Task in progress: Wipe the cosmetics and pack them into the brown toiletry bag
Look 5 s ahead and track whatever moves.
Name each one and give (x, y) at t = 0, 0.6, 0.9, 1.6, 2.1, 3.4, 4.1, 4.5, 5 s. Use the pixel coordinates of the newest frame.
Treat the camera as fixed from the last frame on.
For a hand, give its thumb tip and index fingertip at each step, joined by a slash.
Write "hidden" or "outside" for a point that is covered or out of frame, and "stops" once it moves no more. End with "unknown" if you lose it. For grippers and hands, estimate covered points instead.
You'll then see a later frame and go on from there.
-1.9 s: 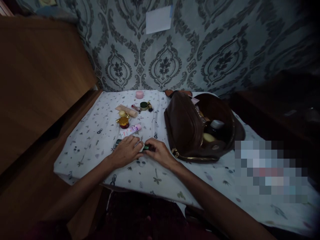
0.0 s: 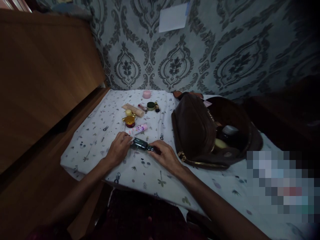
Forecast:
white wipe: (131, 140) (138, 141) (126, 137) (142, 145) (126, 137) (134, 141) (142, 150) (122, 138) (119, 140)
left hand: (131, 141)/(133, 140) (139, 145)/(141, 144) (127, 137)/(128, 136) (142, 146)/(145, 144) (127, 137)/(128, 135) (135, 144)/(137, 140) (140, 150)/(146, 141) (129, 140)/(131, 134) (120, 127)/(119, 139)
right hand: (148, 151)/(148, 148) (150, 152)/(148, 148) (150, 150)/(148, 146) (149, 149)/(150, 152) (150, 153)/(150, 150) (151, 149)/(150, 149) (150, 146)/(152, 152) (154, 143)/(157, 149) (150, 150)/(149, 146)

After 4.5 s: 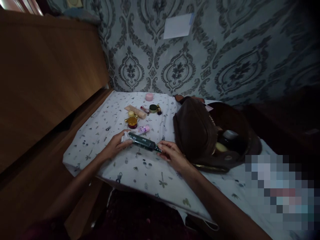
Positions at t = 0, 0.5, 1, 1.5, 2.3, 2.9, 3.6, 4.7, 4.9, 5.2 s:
dark green bottle: (143, 142) (139, 144) (146, 132) (155, 134) (311, 165) outside (238, 126) (214, 122) hidden hidden
white wipe: (126, 138) (122, 140) (139, 139) (146, 146) (186, 130) (243, 107) (207, 108) (175, 128) (173, 130) (172, 133)
left hand: (132, 140)/(134, 134) (124, 127)/(123, 139) (144, 135)/(149, 142) (157, 148)/(156, 140) (197, 121)/(190, 128) (249, 113)/(241, 114) (219, 112)/(210, 112) (184, 132)/(178, 133) (182, 133)/(176, 135) (181, 137)/(175, 138)
right hand: (157, 144)/(159, 150) (153, 151)/(152, 147) (154, 146)/(153, 143) (151, 150)/(153, 148) (281, 172)/(251, 138) outside (238, 131)/(237, 121) (213, 119)/(212, 114) (216, 118)/(209, 115) (215, 118)/(209, 116)

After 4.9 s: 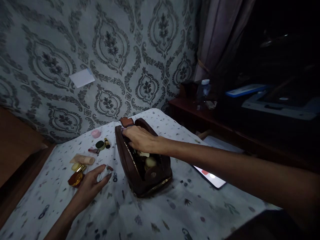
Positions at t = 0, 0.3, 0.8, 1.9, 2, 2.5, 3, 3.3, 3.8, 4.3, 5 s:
red jar with gold lid: (76, 179) (76, 179) (76, 179) (76, 179) (76, 179) (80, 179) (82, 180) (87, 183) (93, 204) (98, 189) (91, 189)
white wipe: (103, 174) (105, 176) (102, 181) (62, 180) (70, 181) (74, 182) (69, 187) (71, 191) (85, 196) (84, 192) (77, 193)
left hand: (112, 173)/(112, 175) (114, 176)/(114, 178) (108, 180)/(110, 182) (62, 176)/(69, 175) (72, 178)/(76, 174) (78, 179)/(77, 174) (75, 184)/(76, 178) (78, 191)/(80, 181) (85, 191)/(97, 185) (82, 189)/(94, 178) (75, 190)/(83, 175)
right hand: (132, 140)/(127, 140) (131, 141)/(126, 142) (127, 133)/(124, 131) (88, 190)/(83, 188) (87, 186)/(82, 182) (89, 194)/(81, 187) (81, 198)/(81, 180) (80, 196)/(79, 181) (84, 220)/(84, 197) (87, 205)/(94, 181) (80, 209)/(87, 185)

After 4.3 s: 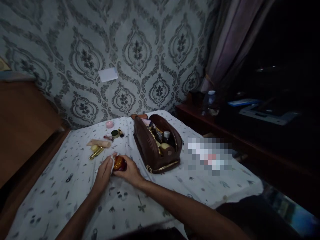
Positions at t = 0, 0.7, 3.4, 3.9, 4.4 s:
red jar with gold lid: (119, 164) (116, 162) (112, 168) (114, 164) (115, 165)
white wipe: (113, 162) (107, 162) hidden (107, 172) (109, 166)
left hand: (113, 158)/(118, 154) (108, 158)/(109, 150) unknown
right hand: (113, 173)/(117, 157) (113, 171)/(113, 158) (112, 173)/(113, 164) (113, 173)/(116, 156) (114, 173)/(116, 158)

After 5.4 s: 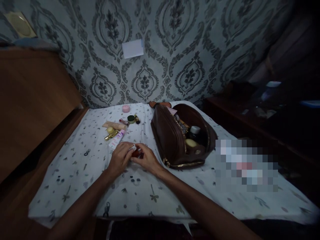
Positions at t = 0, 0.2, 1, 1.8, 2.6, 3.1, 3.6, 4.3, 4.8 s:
red jar with gold lid: (136, 153) (133, 153) (136, 156) (129, 156) (133, 156) (133, 158) (132, 150) (134, 149) (133, 152)
white wipe: (132, 149) (127, 149) (130, 153) (123, 150) (125, 150) (125, 151) (126, 147) (126, 149) (129, 149)
left hand: (133, 150)/(137, 148) (128, 145)/(129, 150) (131, 151)/(133, 151) (128, 147)/(129, 150) (129, 148)/(129, 153) (129, 147)/(127, 154) (131, 150)/(131, 140) (134, 154)/(131, 140) (137, 158)/(134, 140)
right hand: (131, 158)/(131, 147) (131, 161)/(130, 148) (129, 163)/(133, 155) (129, 162)/(131, 152) (128, 162)/(131, 149) (130, 164)/(130, 152) (133, 152)/(135, 143) (136, 146)/(136, 147) (135, 146)/(133, 149)

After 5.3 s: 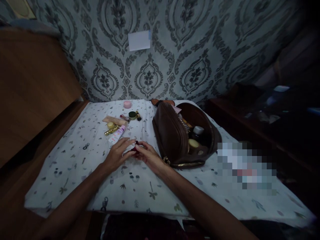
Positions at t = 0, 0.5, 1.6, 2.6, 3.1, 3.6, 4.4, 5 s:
red jar with gold lid: (136, 148) (141, 143) (134, 144) (145, 143) (209, 124) (190, 123) (189, 127) (187, 123)
white wipe: (131, 147) (138, 145) (124, 146) (131, 149) (138, 146) (137, 152) (138, 152) (139, 145)
left hand: (134, 151)/(137, 141) (134, 152)/(144, 146) (133, 147)/(132, 136) (142, 147)/(137, 140) (139, 134)/(135, 138) (142, 141)/(137, 148) (144, 143)/(138, 151) (145, 142)/(144, 145)
right hand: (136, 145)/(136, 144) (142, 137)/(137, 139) (132, 151)/(136, 137) (142, 156)/(144, 129) (198, 134)/(204, 113) (190, 130)/(191, 120) (194, 128)/(187, 124) (142, 126)/(141, 122)

